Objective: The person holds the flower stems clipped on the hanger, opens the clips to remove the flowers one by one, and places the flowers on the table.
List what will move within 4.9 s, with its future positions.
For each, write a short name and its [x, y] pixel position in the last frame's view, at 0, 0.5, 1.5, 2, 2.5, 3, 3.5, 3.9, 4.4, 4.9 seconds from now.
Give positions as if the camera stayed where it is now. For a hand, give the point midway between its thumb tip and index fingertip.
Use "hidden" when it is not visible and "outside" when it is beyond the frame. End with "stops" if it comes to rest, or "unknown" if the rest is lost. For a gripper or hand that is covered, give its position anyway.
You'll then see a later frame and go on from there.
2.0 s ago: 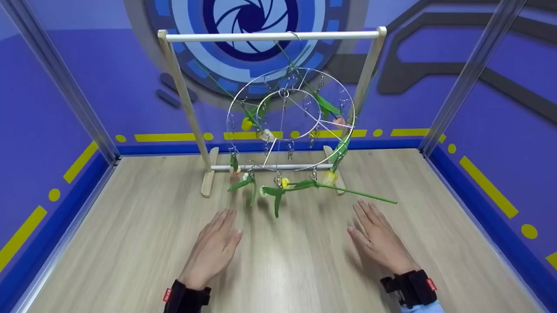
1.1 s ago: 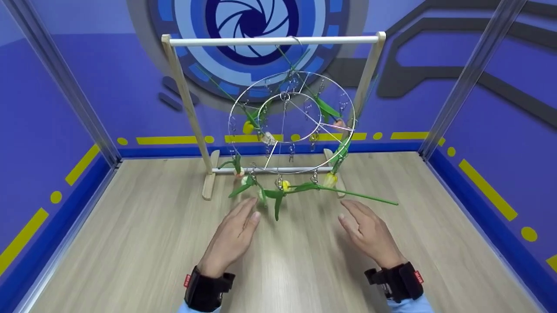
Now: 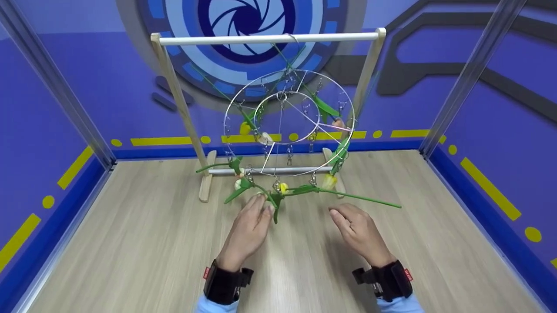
white artificial tulip: [276, 198] [276, 198] [276, 198] [292, 199] [294, 202] [302, 202] stops
left hand: [276, 208] [274, 201] [279, 194] [291, 194] [293, 196] stops
right hand: [333, 215] [329, 216] [301, 206] [301, 201] [300, 203] [301, 204] [301, 204] [302, 206] [302, 208] [304, 210]

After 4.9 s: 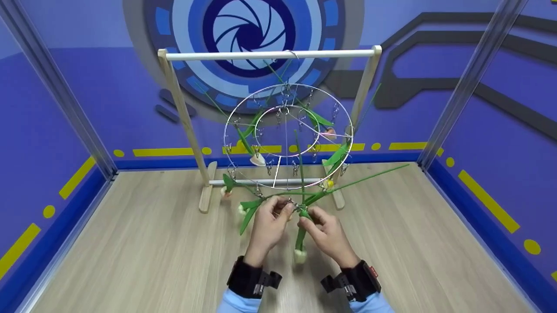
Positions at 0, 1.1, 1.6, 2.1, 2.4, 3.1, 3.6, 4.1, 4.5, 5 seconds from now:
white artificial tulip: [304, 211] [303, 212] [305, 213] [307, 213] [309, 212] [311, 212] [314, 213] [320, 215] [334, 216] [347, 216]
left hand: [296, 207] [295, 211] [295, 211] [294, 211] [294, 211] [294, 207] [294, 208] [289, 211] [286, 215] [288, 219]
right hand: [304, 222] [304, 221] [306, 222] [308, 220] [310, 219] [311, 220] [314, 220] [322, 224] [335, 226] [347, 225]

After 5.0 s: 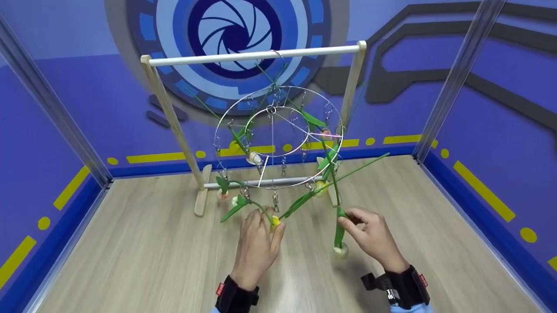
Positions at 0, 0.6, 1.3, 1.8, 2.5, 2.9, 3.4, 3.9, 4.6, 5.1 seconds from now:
white artificial tulip: [340, 213] [362, 206] [372, 206] [373, 210] [370, 219] [371, 224] [373, 227] stops
left hand: [282, 219] [290, 221] [294, 224] [298, 226] [315, 238] [319, 242] [318, 243] [317, 245] [315, 243] [307, 232]
right hand: [341, 222] [359, 215] [372, 215] [372, 219] [370, 228] [373, 232] [376, 237] [379, 236] [384, 231] [370, 225]

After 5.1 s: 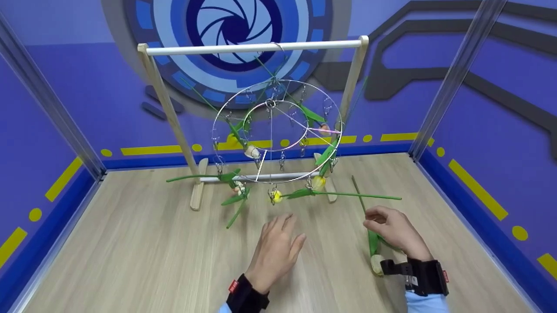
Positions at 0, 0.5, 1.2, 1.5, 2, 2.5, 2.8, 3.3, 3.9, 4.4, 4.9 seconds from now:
left hand: [304, 228] [305, 221] [310, 202] [309, 200] [314, 200] [317, 202] [314, 198] [305, 194] [303, 196] [302, 197] [302, 201]
right hand: [366, 222] [347, 221] [326, 207] [319, 202] [313, 200] [313, 199] [313, 202] [310, 207] [308, 211] stops

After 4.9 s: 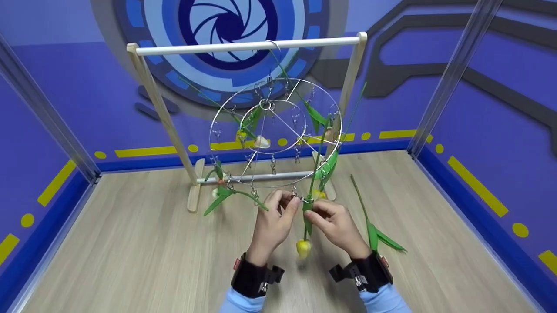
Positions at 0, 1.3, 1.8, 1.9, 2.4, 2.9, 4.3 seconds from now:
yellow artificial tulip: [309, 202] [310, 202] [311, 201] [311, 201] [313, 201] [314, 201] [328, 197]
right hand: [309, 216] [309, 215] [311, 214] [311, 214] [312, 213] [314, 213] [326, 209]

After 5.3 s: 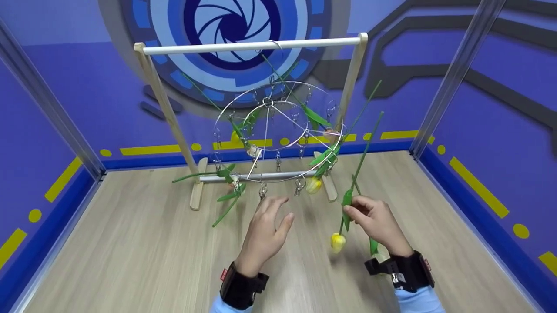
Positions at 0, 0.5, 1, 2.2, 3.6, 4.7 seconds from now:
yellow artificial tulip: [348, 197] [357, 202] [361, 205] [357, 217] [354, 225] [351, 225]
left hand: [294, 209] [292, 210] [293, 211] [296, 215] [303, 223] [300, 221]
right hand: [349, 213] [357, 219] [362, 219] [362, 222] [360, 228] [358, 227]

